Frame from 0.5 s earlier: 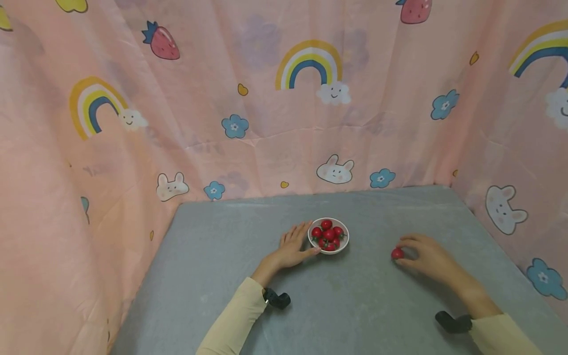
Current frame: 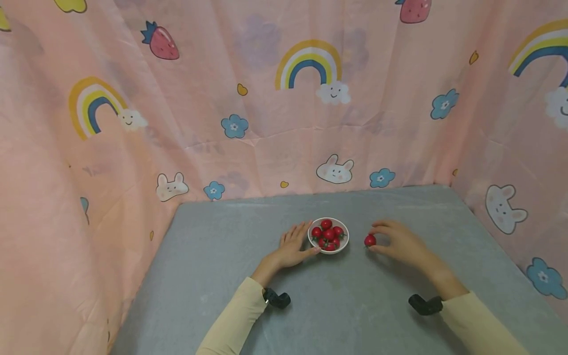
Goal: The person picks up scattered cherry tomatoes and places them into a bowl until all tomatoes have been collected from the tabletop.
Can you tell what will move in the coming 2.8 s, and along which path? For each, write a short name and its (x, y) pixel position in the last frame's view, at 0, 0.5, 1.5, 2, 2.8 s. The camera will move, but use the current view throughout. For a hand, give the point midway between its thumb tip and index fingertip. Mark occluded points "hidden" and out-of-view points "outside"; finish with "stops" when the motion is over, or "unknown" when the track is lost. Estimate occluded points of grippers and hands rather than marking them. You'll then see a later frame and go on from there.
red cherry tomato: (370, 241) (348, 235) (340, 239) stops
right hand: (377, 241) (355, 235) (347, 236) stops

